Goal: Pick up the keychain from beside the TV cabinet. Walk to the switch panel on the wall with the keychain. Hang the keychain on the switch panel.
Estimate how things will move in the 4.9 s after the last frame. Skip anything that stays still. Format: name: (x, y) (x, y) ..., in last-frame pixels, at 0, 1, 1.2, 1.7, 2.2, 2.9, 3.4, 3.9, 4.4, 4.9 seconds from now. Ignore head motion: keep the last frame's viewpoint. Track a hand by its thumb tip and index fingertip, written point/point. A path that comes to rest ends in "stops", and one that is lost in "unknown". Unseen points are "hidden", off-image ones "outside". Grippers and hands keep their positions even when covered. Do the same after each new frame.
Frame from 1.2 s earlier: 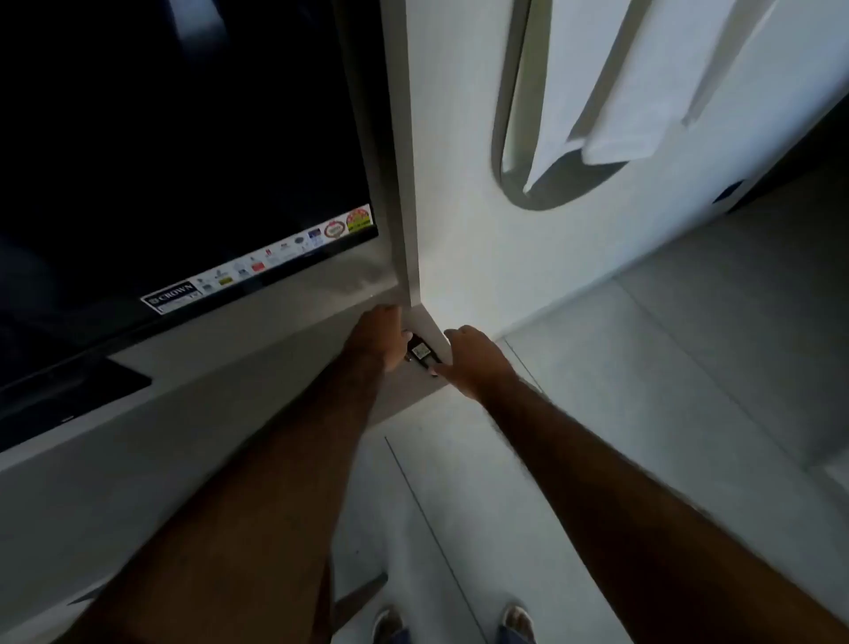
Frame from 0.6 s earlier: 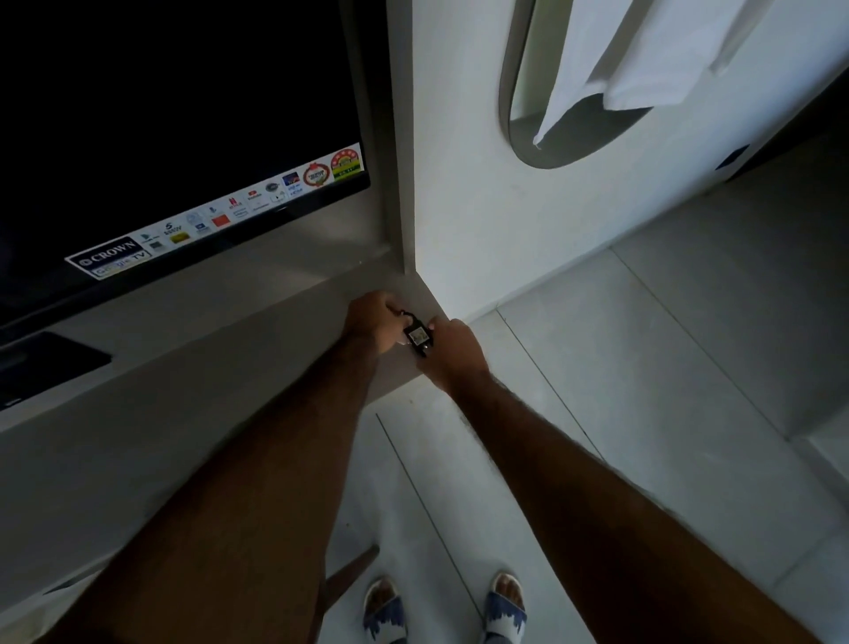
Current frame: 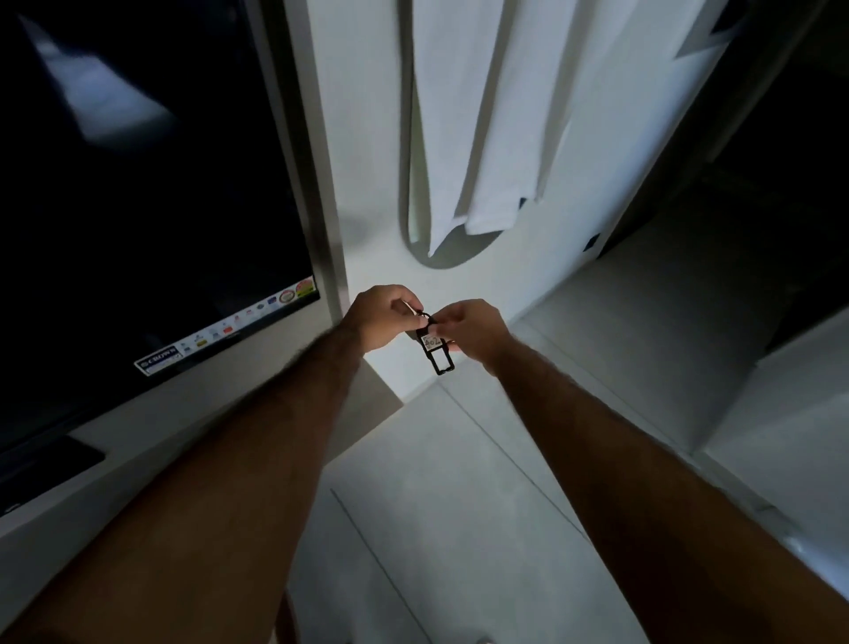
black keychain with tag and key: (432, 343) (827, 131) (847, 112) (813, 53) (846, 25) outside outside outside outside outside
left hand: (422, 327)/(416, 317) (815, 118)/(805, 92) (836, 105)/(829, 79) (765, 52)/(756, 27) (808, 27)/(800, 7) outside outside outside outside outside
right hand: (435, 333)/(433, 328) (842, 136)/(840, 116) outside (814, 63)/(824, 49) (847, 32)/outside outside outside outside outside outside

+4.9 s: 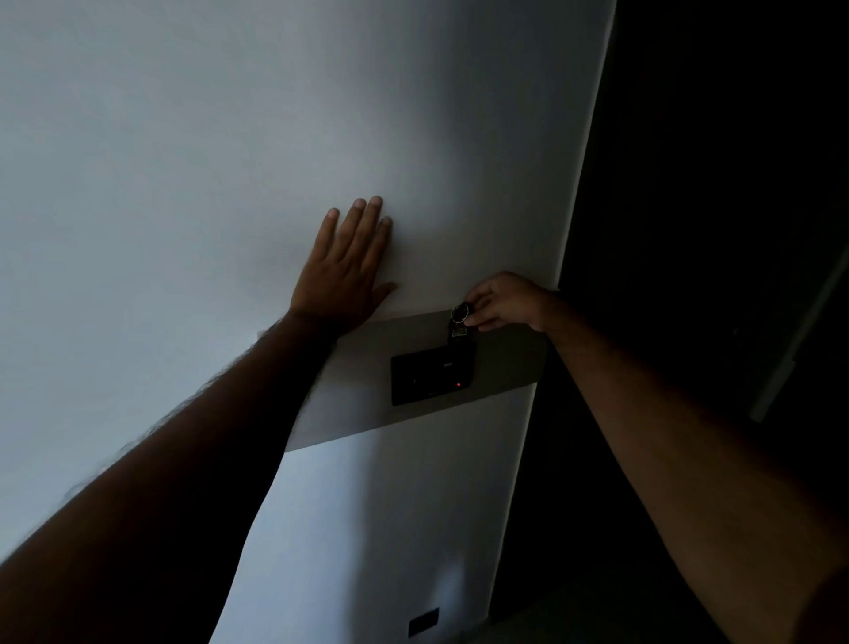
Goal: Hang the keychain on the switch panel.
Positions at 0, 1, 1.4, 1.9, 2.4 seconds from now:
black keychain with tag and key: (460, 328) (450, 347) (446, 351) stops
right hand: (470, 326)/(463, 309) (460, 348)/(453, 328) (454, 341)/(446, 326) (454, 332)/(448, 323) (455, 342)/(449, 333)

